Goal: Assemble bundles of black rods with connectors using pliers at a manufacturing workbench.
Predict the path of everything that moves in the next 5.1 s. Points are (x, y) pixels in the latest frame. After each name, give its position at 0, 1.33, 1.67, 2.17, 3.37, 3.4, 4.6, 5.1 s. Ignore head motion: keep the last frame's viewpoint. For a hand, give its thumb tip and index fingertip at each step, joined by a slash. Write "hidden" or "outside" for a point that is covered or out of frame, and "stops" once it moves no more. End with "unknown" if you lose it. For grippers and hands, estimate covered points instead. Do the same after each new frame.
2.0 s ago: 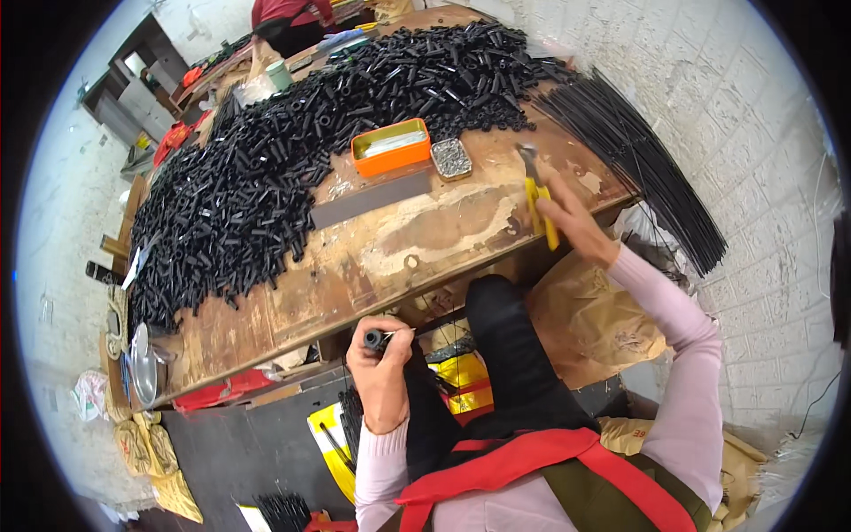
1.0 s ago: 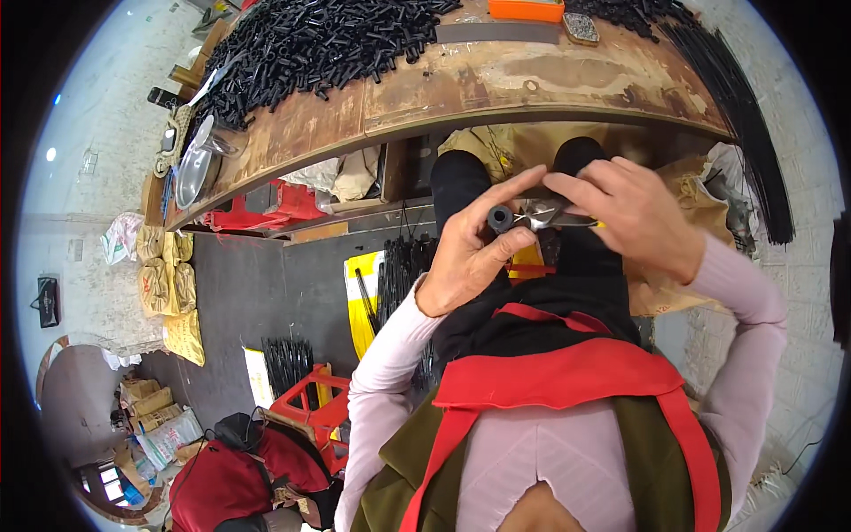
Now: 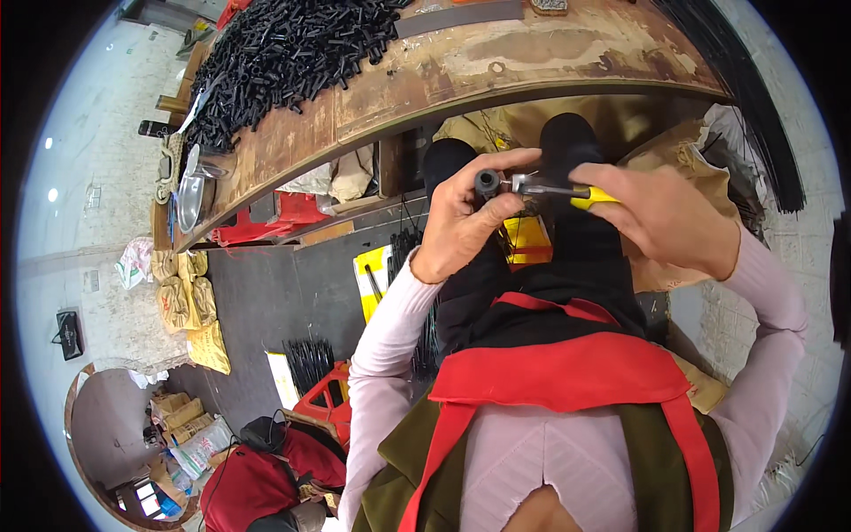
yellow-handled pliers: (566, 193) (547, 215) (541, 210) (544, 3) (544, 139) (546, 140) (580, 181) (552, 159)
black rod bundle with connector: (488, 185) (475, 192) (462, 198) (448, 120) (471, 184) (472, 185) (491, 183) (484, 180)
left hand: (526, 203)/(527, 164) (497, 206)/(492, 198) (480, 198)/(479, 186) (439, 111)/(473, 112) (466, 194)/(492, 142) (470, 195)/(496, 143) (489, 190)/(519, 156) (476, 188)/(507, 142)
right hand: (607, 226)/(587, 175) (553, 230)/(557, 239) (542, 225)/(556, 231) (569, 9)/outside (506, 176)/(497, 179) (508, 176)/(499, 178) (531, 186)/(529, 175) (521, 184)/(520, 156)

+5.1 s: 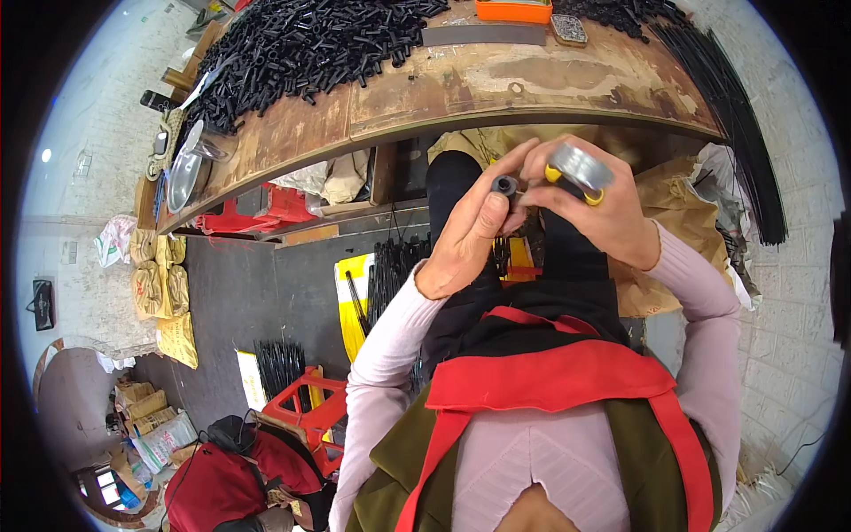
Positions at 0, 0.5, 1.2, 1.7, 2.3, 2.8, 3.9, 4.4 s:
yellow-handled pliers: (576, 176) (568, 217) (572, 233) (599, 224) (639, 80) stops
black rod bundle with connector: (505, 190) (502, 182) (504, 201) (531, 210) (230, 295) (373, 329) hidden hidden
left hand: (501, 196)/(527, 158) (501, 184)/(522, 197) (499, 208)/(519, 212) (529, 216)/(536, 211) (105, 160)/(152, 139) (374, 298)/(376, 307) (377, 272)/(376, 269) (394, 239)/(393, 243)
right hand: (539, 197)/(541, 171) (573, 235)/(564, 221) (575, 247)/(573, 275) (598, 249)/(592, 242) (624, 79)/(626, 58) (595, 121)/(582, 107) (566, 251)/(568, 247) (471, 272)/(477, 279)

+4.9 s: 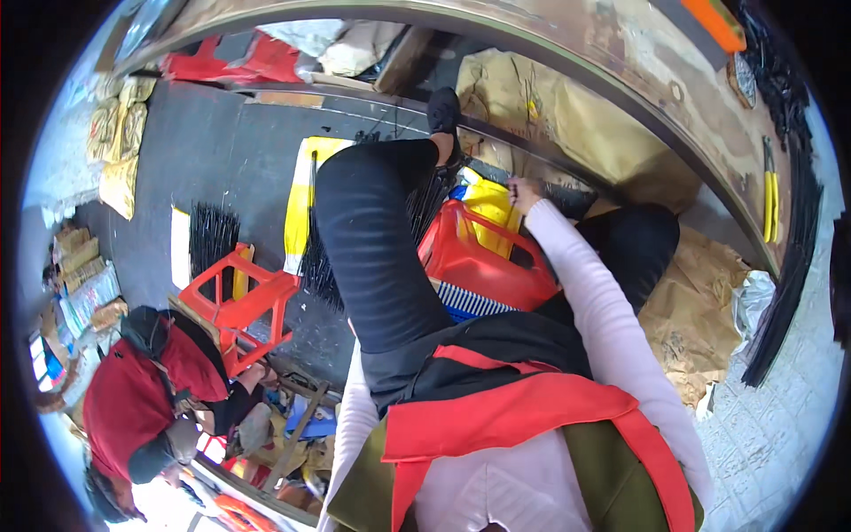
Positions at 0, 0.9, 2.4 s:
left hand: (379, 300)/(380, 292) (355, 298)/(356, 291) (335, 364)/(334, 360)
right hand: (507, 179)/(512, 182) (519, 193)/(510, 191) (517, 199)/(518, 195)

